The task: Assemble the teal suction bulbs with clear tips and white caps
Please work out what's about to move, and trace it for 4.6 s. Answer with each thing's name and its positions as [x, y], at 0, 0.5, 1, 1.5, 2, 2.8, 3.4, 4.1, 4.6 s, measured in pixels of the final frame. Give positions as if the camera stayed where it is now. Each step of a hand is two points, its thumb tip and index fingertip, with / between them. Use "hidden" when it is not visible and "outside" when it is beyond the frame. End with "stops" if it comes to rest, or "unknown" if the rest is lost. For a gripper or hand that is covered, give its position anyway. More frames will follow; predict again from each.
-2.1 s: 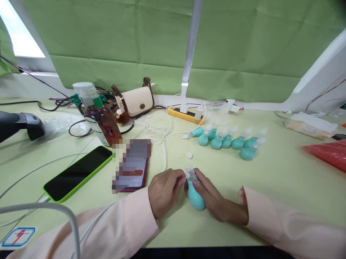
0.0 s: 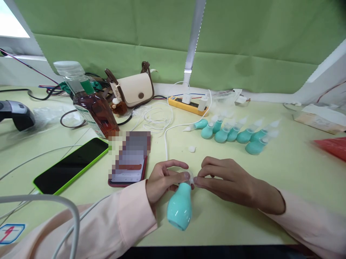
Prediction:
teal suction bulb: [180, 206] [180, 201] [182, 204] [181, 204] [193, 193] [201, 177] [206, 187] [214, 153] [206, 150]
clear plastic connector: [189, 177] [187, 174] [188, 176] [187, 177] [183, 171] [185, 173] [187, 183] [185, 168] [179, 161]
left hand: [192, 175]/[188, 168] [189, 172]/[187, 165] [190, 173]/[189, 166] [190, 174]/[188, 169] [189, 170]/[184, 161] [193, 178]/[182, 169] [197, 184]/[188, 195] [188, 171]/[187, 163] [175, 162]/[180, 152]
right hand: [204, 182]/[197, 185] [198, 177]/[195, 180] [199, 176]/[199, 180] [200, 173]/[199, 177] [195, 157]/[194, 159] [190, 183]/[188, 171] [195, 204]/[198, 195] [211, 150]/[208, 148] [206, 146]/[205, 138]

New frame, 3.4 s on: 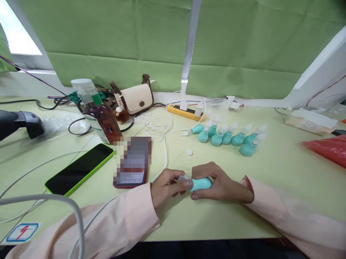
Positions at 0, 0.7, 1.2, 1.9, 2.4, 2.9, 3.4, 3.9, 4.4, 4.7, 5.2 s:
teal suction bulb: [201, 184] [208, 154] [202, 152] stops
teal suction bulb: [203, 136] [203, 136] [203, 136] [203, 136] [203, 136] [219, 149] [204, 184] [207, 177] [202, 175] [203, 175] [200, 180]
clear plastic connector: [184, 180] [182, 168] [177, 162] [179, 160] stops
clear plastic connector: hidden hidden hidden hidden hidden hidden [193, 180] [194, 172] [188, 171] stops
white pointed nozzle tip: [209, 124] [209, 124] [209, 124] hidden hidden [228, 134] [182, 177] [178, 171] [176, 165] hidden hidden
left hand: [194, 183]/[186, 193] [185, 172]/[185, 165] [174, 164]/[179, 155] [178, 167]/[178, 155] [179, 170]/[179, 156] [183, 172]/[182, 157] [190, 177]/[184, 189] [184, 172]/[180, 170] [178, 169]/[180, 161] [191, 179]/[180, 176] [187, 176]/[188, 178]
right hand: [192, 200]/[195, 193] [205, 152]/[203, 150] [202, 149]/[201, 141] [207, 137]/[202, 127] [213, 135]/[205, 129] [219, 150]/[220, 139] [191, 188]/[186, 180] [196, 177]/[193, 169] [191, 178]/[189, 169] [191, 176]/[192, 162] [193, 183]/[191, 167]

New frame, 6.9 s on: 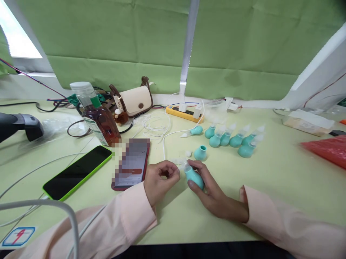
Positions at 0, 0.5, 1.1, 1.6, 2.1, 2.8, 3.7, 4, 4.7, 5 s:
teal suction bulb: [194, 178] [195, 181] [196, 180] [196, 175] [200, 182] [199, 175] [205, 170] [201, 169] [189, 163] [184, 163]
clear plastic connector: [184, 165] [183, 167] [185, 165] [187, 162] [180, 177] [181, 178] [183, 173] [182, 176] hidden hidden
left hand: [178, 172]/[178, 173] [179, 175]/[179, 176] [179, 167]/[181, 175] [177, 168]/[178, 163] [183, 178]/[180, 172] [187, 177]/[181, 191] [187, 175]/[185, 183] [186, 181]/[181, 175] [173, 167]/[179, 156] [184, 179]/[187, 174]
right hand: [191, 181]/[188, 163] [191, 180]/[185, 165] [194, 175]/[188, 161] [193, 173]/[189, 160] [190, 187]/[189, 177] [189, 180]/[187, 176] [200, 163]/[196, 170] [205, 174]/[194, 165] [191, 166]/[192, 163] [190, 167]/[191, 170]

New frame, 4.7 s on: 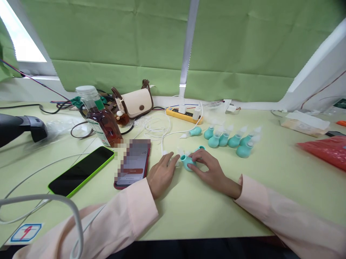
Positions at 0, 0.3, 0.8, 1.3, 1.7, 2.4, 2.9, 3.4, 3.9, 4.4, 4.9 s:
teal suction bulb: [188, 163] [184, 162] [181, 156] [179, 153] stops
teal suction bulb: [214, 142] [214, 142] [214, 142] [214, 142] [213, 142] [204, 183] [202, 184] [203, 180] [198, 185] [199, 184] [200, 189]
clear plastic connector: hidden hidden hidden hidden hidden [194, 180] [189, 182] [191, 176] [185, 181] [186, 184] [186, 190]
white pointed nozzle tip: [219, 130] [219, 130] [219, 130] [219, 130] [219, 130] [185, 175] [183, 181] [177, 169] [184, 167] stops
left hand: [173, 166]/[179, 157] [184, 178]/[186, 174] [183, 183]/[191, 174] [187, 187]/[190, 168] [187, 187]/[188, 167] [184, 181]/[178, 179] [185, 172]/[178, 190] [179, 172]/[179, 166] [190, 184]/[180, 185] [189, 182]/[180, 193] [189, 185]/[181, 197]
right hand: [191, 165]/[192, 162] [189, 167]/[191, 170] [197, 163]/[195, 161] [215, 136]/[226, 122] [213, 138]/[219, 139] [194, 186]/[192, 181] [190, 189]/[188, 184] [191, 181]/[192, 179] [192, 184]/[190, 182] [189, 191]/[191, 187] [193, 207]/[195, 195]

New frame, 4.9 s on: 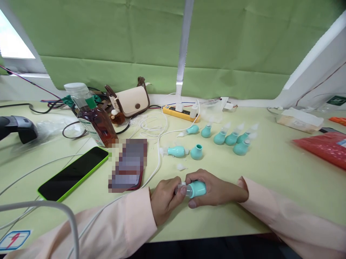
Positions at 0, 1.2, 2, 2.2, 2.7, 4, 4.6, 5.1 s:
teal suction bulb: [197, 189] [211, 227] [196, 161] stops
clear plastic connector: [183, 190] [183, 210] [179, 175] [180, 176] [182, 178] [183, 183] stops
left hand: [186, 186]/[178, 198] [181, 214]/[176, 215] [184, 178]/[178, 177] [187, 179]/[179, 178] [187, 185]/[184, 182] [183, 188]/[184, 189] [182, 187]/[182, 188] [181, 187]/[184, 185]
right hand: [190, 208]/[192, 195] [233, 252]/[226, 248] [194, 165]/[194, 152] [196, 165]/[199, 155] [191, 182]/[186, 179] [192, 184]/[190, 186] [192, 182]/[187, 176] [189, 184]/[187, 184]

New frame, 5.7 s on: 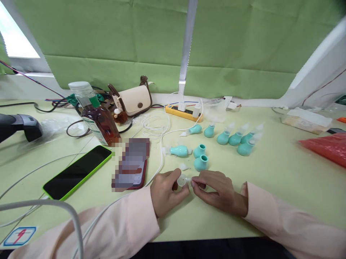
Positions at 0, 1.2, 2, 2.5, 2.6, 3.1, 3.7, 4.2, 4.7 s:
teal suction bulb: [223, 138] [223, 138] [223, 138] [220, 138] [222, 137] [200, 182] [197, 185] [197, 187] [201, 184]
clear plastic connector: [183, 181] [181, 167] hidden hidden hidden hidden hidden hidden hidden
white pointed nozzle tip: [231, 127] [231, 127] hidden hidden hidden [191, 180] [186, 182] [174, 161] hidden
left hand: [183, 184]/[176, 189] [176, 171]/[175, 165] [186, 185]/[194, 177] [185, 184]/[191, 178] [185, 184]/[191, 178] [193, 195]/[187, 187] [185, 170]/[180, 193] [179, 166]/[179, 157] [195, 186]/[192, 183]
right hand: [196, 183]/[193, 185] [194, 156]/[194, 158] [217, 133]/[228, 112] [222, 134]/[218, 129] [226, 133]/[219, 127] [197, 193]/[194, 196] [194, 200]/[197, 204] [195, 197]/[188, 201] [195, 187]/[201, 163]

